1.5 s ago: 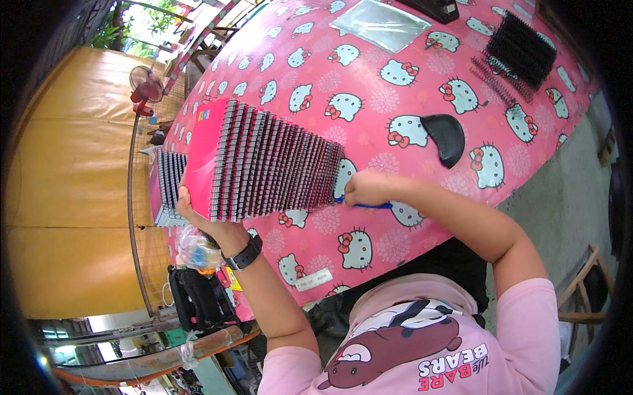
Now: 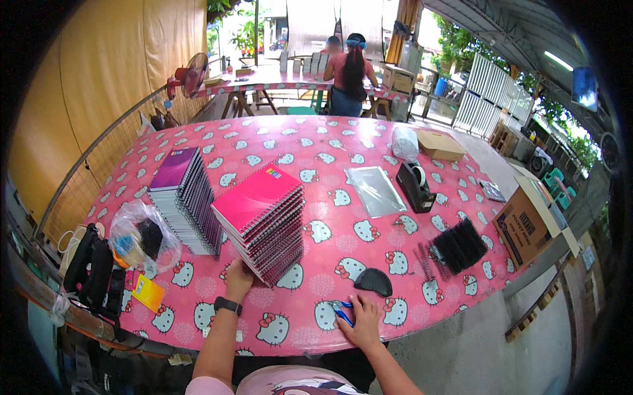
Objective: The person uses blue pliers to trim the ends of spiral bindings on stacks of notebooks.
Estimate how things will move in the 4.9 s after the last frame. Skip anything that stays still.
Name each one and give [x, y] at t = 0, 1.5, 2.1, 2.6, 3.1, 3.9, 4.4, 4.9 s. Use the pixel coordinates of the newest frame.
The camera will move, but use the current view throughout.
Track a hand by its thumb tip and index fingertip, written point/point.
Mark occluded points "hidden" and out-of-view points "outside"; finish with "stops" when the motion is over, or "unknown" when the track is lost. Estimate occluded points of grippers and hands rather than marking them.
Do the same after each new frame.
blue-handled pliers: [342, 311] [361, 295] [297, 265] [297, 269] [294, 270] [292, 269] [295, 273] [296, 276]
stack of pink spiral notebooks: [265, 222] [302, 233] stops
left hand: [249, 268]/[249, 257] [251, 266]/[230, 239] [269, 255]/[261, 239] [267, 256]/[258, 243] [264, 259]/[254, 244] [261, 257]/[250, 245] [240, 247]/[245, 239] [263, 260]/[261, 250]
right hand: [338, 319]/[353, 297] [349, 305]/[354, 291] [304, 287]/[319, 258] [306, 290]/[316, 263] [303, 294]/[314, 268] [302, 293]/[316, 263] [305, 293]/[316, 266] [304, 300]/[313, 275]

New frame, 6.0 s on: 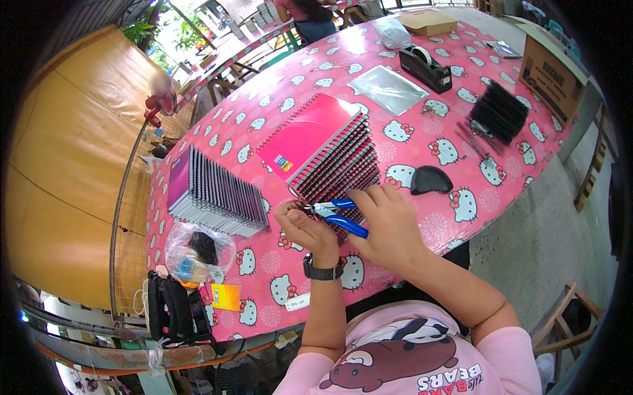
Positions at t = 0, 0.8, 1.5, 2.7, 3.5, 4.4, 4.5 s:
blue-handled pliers: [333, 213] [340, 217] [341, 222] [357, 222] [358, 218] stops
bunch of black spiral clippings: [299, 207] [298, 206] [297, 208] [293, 215] [320, 219] [316, 218] [315, 218]
left hand: [289, 214]/[299, 206] [282, 207]/[299, 206] [274, 209]/[295, 217] [261, 209]/[284, 214] [327, 220]/[313, 208] [314, 217]/[317, 209] [312, 216]/[317, 210]
right hand: [353, 229]/[355, 196] [358, 234]/[360, 212] [359, 237]/[358, 214] [367, 236]/[366, 210] [364, 233]/[363, 204] stops

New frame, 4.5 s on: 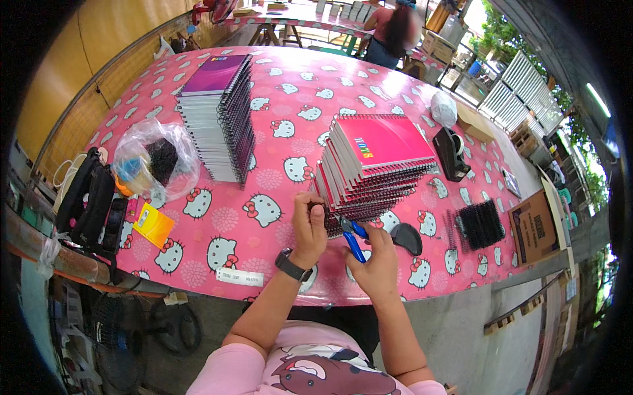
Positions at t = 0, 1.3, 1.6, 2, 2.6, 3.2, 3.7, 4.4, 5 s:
blue-handled pliers: [351, 234] [344, 238] [352, 244] [350, 243] [346, 247] [344, 245] [342, 246] stops
bunch of black spiral clippings: [316, 208] [325, 219] [324, 217] [323, 217] [322, 216] [321, 216] [318, 214] [314, 213] [309, 212]
left hand: [320, 205]/[320, 201] [312, 200]/[317, 209] [311, 197]/[316, 208] [308, 196]/[313, 208] [309, 193]/[312, 209] [308, 193]/[312, 209] [303, 193]/[313, 207] [297, 190]/[308, 205] [292, 190]/[304, 204]
right hand: [349, 251]/[363, 226] [343, 256]/[355, 234] [347, 259]/[359, 237] [346, 258]/[362, 232] [347, 259]/[357, 236] [341, 261]/[351, 241] stops

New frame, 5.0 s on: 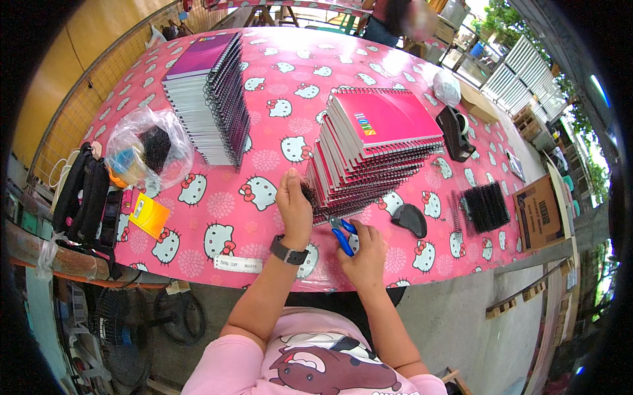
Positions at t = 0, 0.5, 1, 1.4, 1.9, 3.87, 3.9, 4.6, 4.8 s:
blue-handled pliers: [341, 233] [340, 232] [367, 242] [368, 248] [357, 246] [331, 230] stops
bunch of black spiral clippings: [309, 194] [310, 191] [288, 196] [259, 187] hidden hidden hidden hidden hidden
left hand: [289, 171]/[303, 186] [291, 169]/[305, 184] [276, 176]/[281, 184] [245, 180]/[252, 174] [118, 151]/[119, 144] [311, 218]/[308, 206] [311, 218]/[307, 206] [305, 219]/[300, 209] [304, 217]/[300, 208]
right hand: [345, 246]/[355, 223] [340, 245]/[349, 226] [357, 251]/[366, 233] [354, 252]/[365, 239] [346, 253]/[357, 238] [336, 247]/[349, 223] [336, 246]/[349, 223] [334, 246]/[347, 223] [332, 249]/[344, 235]

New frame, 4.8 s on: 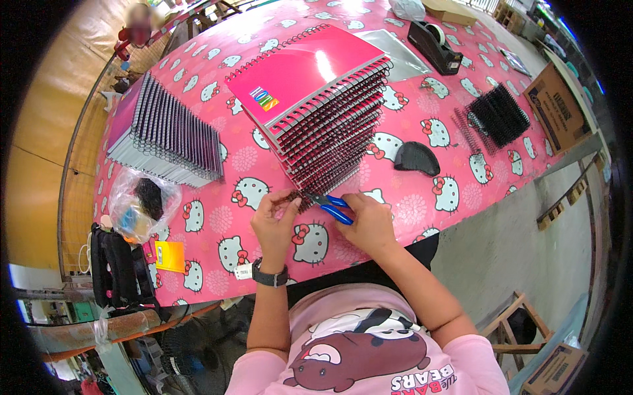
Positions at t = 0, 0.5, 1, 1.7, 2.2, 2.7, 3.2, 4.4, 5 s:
bunch of black spiral clippings: [288, 201] [288, 202] [290, 201] [287, 206] [285, 209] [284, 208] [287, 209] [296, 213] [295, 211]
left hand: [297, 201]/[289, 194] [298, 205]/[289, 197] [296, 203]/[285, 195] [298, 207]/[292, 196] [300, 207]/[294, 202] [296, 206]/[291, 199] [303, 209]/[296, 202] [307, 210]/[297, 201] [303, 212]/[300, 206]

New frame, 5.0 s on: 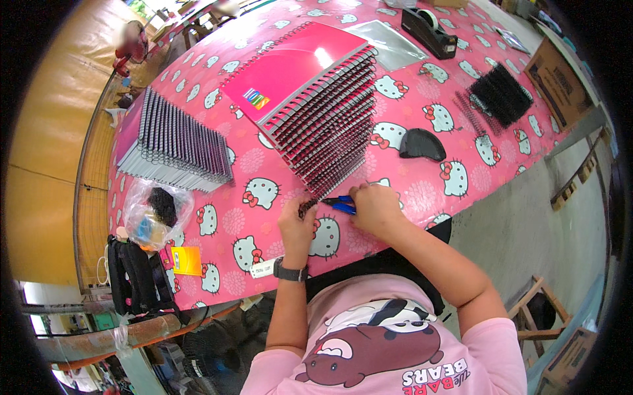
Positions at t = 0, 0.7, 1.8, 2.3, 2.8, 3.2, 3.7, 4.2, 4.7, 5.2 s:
blue-handled pliers: [339, 203] [377, 200] [376, 207] [350, 196] [320, 167] [317, 173] [317, 176] [323, 183] [327, 185] [329, 200]
clear plastic bag of scraps: [157, 212] [157, 212] [160, 207] [139, 212] stops
left hand: [314, 207]/[310, 202] [166, 205]/[158, 204] [212, 213]/[205, 211] [236, 142]/[187, 96] [332, 99]/[309, 26] stops
right hand: [359, 212]/[357, 201] [375, 215]/[380, 192] [377, 217]/[380, 197] [352, 233]/[349, 184] [334, 189]/[334, 142] [326, 203]/[325, 146] [325, 208]/[313, 171] [330, 208]/[323, 161] [327, 210]/[321, 176] [334, 214]/[325, 173]

